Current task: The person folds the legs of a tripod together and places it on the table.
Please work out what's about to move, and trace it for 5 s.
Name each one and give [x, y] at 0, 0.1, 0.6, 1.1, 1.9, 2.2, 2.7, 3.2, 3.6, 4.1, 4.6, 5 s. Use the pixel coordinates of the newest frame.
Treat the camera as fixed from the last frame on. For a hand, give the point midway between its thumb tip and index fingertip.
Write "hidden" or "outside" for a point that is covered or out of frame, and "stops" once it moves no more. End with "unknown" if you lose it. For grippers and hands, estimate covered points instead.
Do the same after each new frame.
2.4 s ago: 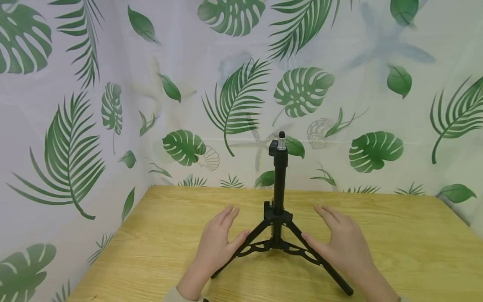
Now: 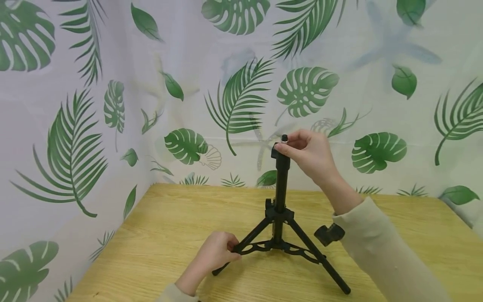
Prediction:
left hand: [248, 245] [249, 244] [251, 241] [253, 237] [257, 236] [257, 234] [259, 232] [262, 229] [264, 227] [265, 227] [266, 222] [267, 222]
right hand: [284, 145] [284, 146] [283, 150] [283, 153] stops

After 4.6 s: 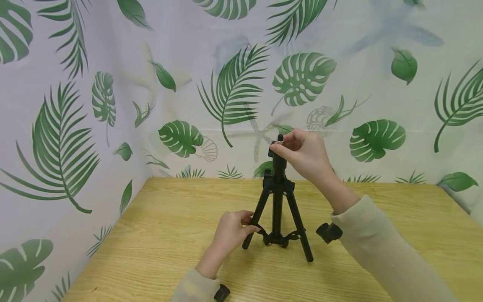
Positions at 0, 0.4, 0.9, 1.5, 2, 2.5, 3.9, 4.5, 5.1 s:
left hand: [263, 215] [265, 215] [267, 214] [268, 213] [269, 212] [270, 212] [276, 211] stops
right hand: [280, 147] [280, 147] [280, 147] [280, 146] [281, 147] [281, 146] [281, 146] [281, 144] [291, 165]

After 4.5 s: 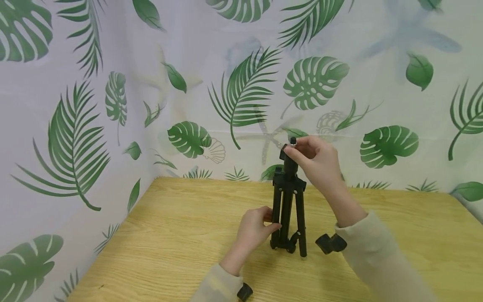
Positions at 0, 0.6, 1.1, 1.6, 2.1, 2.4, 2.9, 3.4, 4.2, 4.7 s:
right hand: [292, 148] [302, 169] [300, 207] [304, 221] [303, 221] [300, 219] [298, 218] stops

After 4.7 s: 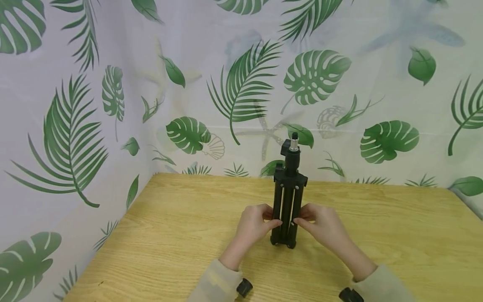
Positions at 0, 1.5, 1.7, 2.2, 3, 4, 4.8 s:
right hand: [298, 212] [299, 206] [298, 204] [297, 203] [290, 218] [293, 217] [298, 214]

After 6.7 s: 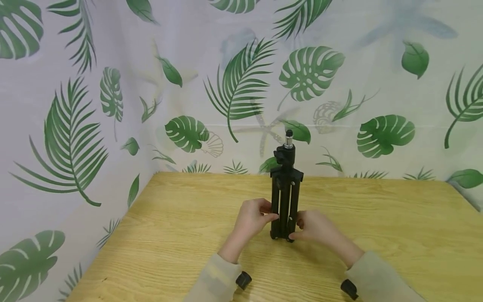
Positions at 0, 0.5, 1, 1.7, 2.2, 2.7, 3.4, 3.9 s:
black folding tripod: [285, 192] [285, 192] [285, 191] [284, 192] [275, 192] [284, 207] [283, 222] [283, 223]
left hand: [281, 207] [275, 192] [285, 139] [288, 141] [242, 158] [236, 190] [238, 213] [238, 214]
right hand: [295, 225] [295, 227] [294, 227] [300, 224] [319, 214] [330, 209] [329, 214] [327, 214]

